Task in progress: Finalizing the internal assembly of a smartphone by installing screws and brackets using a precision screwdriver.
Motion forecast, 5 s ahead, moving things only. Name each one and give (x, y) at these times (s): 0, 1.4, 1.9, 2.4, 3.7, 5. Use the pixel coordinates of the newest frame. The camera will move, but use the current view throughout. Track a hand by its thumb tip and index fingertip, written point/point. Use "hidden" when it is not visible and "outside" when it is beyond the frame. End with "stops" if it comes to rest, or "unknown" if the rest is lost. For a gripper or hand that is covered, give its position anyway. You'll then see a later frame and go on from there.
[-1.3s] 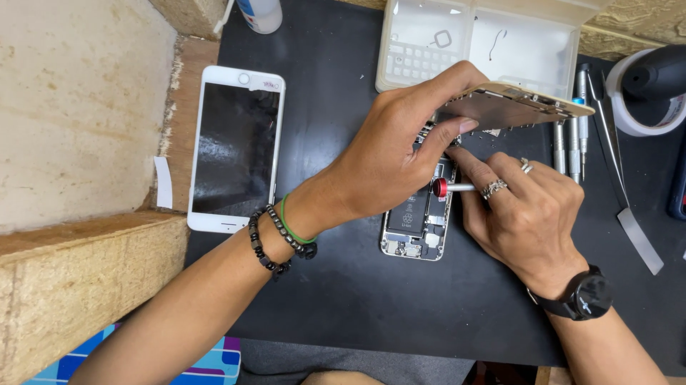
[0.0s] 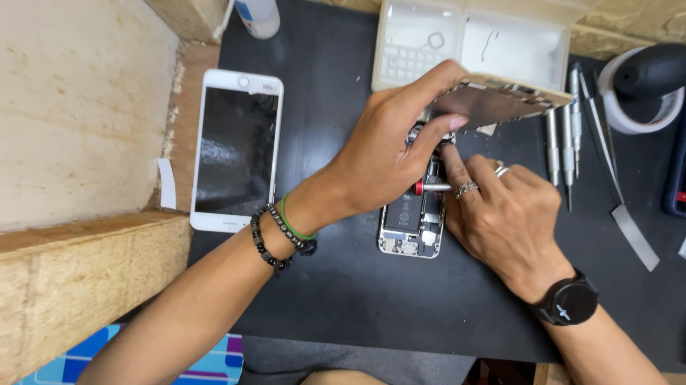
red-capped precision screwdriver: (433, 187) (453, 197) (455, 199) (449, 194) (453, 192) (474, 189)
right hand: (459, 179)/(445, 148) (443, 174)/(449, 156) (440, 174)/(452, 155) (438, 182)/(449, 153) (447, 178)/(451, 155) (454, 172)/(466, 156)

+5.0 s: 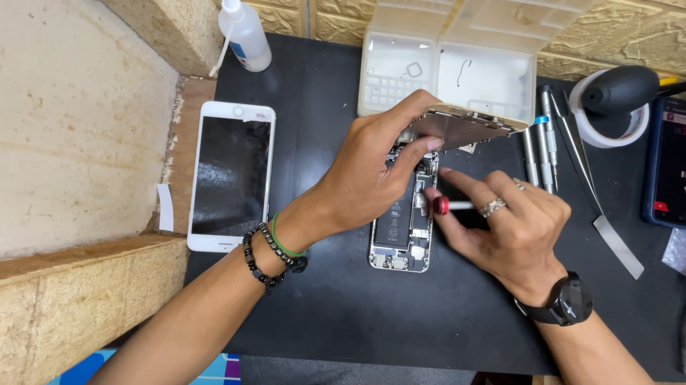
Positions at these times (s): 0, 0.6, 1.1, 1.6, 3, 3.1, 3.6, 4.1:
red-capped precision screwdriver: (454, 205) (440, 209) (447, 205) (442, 209) (436, 200) (436, 201) (427, 203) (431, 210)
right hand: (434, 190)/(445, 174) (432, 195)/(432, 174) (430, 192)/(435, 170) (432, 194)/(432, 173) (434, 193)/(430, 169) (435, 194)/(429, 168) (426, 196)/(427, 175) (428, 199)/(428, 175)

